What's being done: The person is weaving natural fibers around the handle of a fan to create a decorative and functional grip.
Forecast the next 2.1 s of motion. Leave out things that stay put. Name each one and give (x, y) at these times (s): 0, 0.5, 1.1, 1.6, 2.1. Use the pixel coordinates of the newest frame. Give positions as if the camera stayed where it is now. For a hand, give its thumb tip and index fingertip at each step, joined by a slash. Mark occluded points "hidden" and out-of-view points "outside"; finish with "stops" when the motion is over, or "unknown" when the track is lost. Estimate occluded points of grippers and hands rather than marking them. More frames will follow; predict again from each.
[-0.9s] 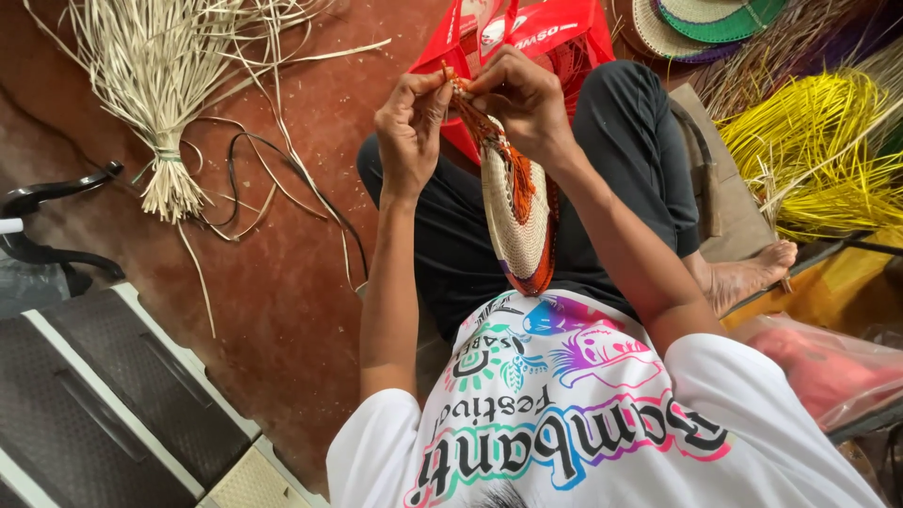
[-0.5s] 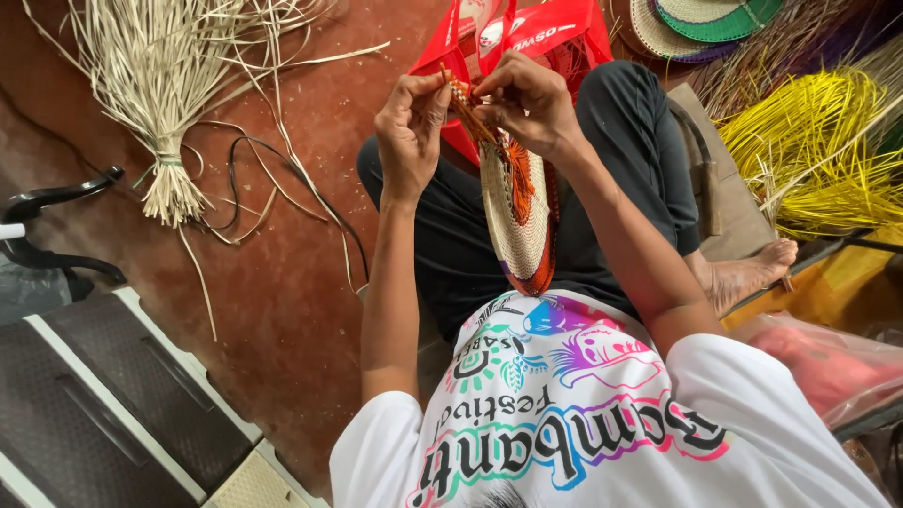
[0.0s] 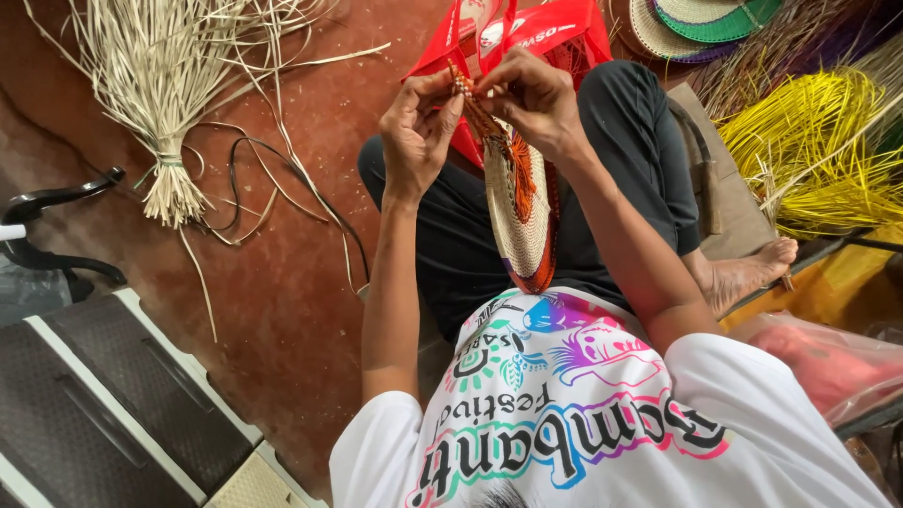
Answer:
left hand: (463, 105)/(456, 81) (473, 112)/(464, 81) (481, 110)/(469, 77) stops
right hand: (481, 106)/(483, 92) (485, 109)/(483, 96) (488, 110)/(482, 89) (489, 107)/(490, 111) (494, 102)/(498, 105)

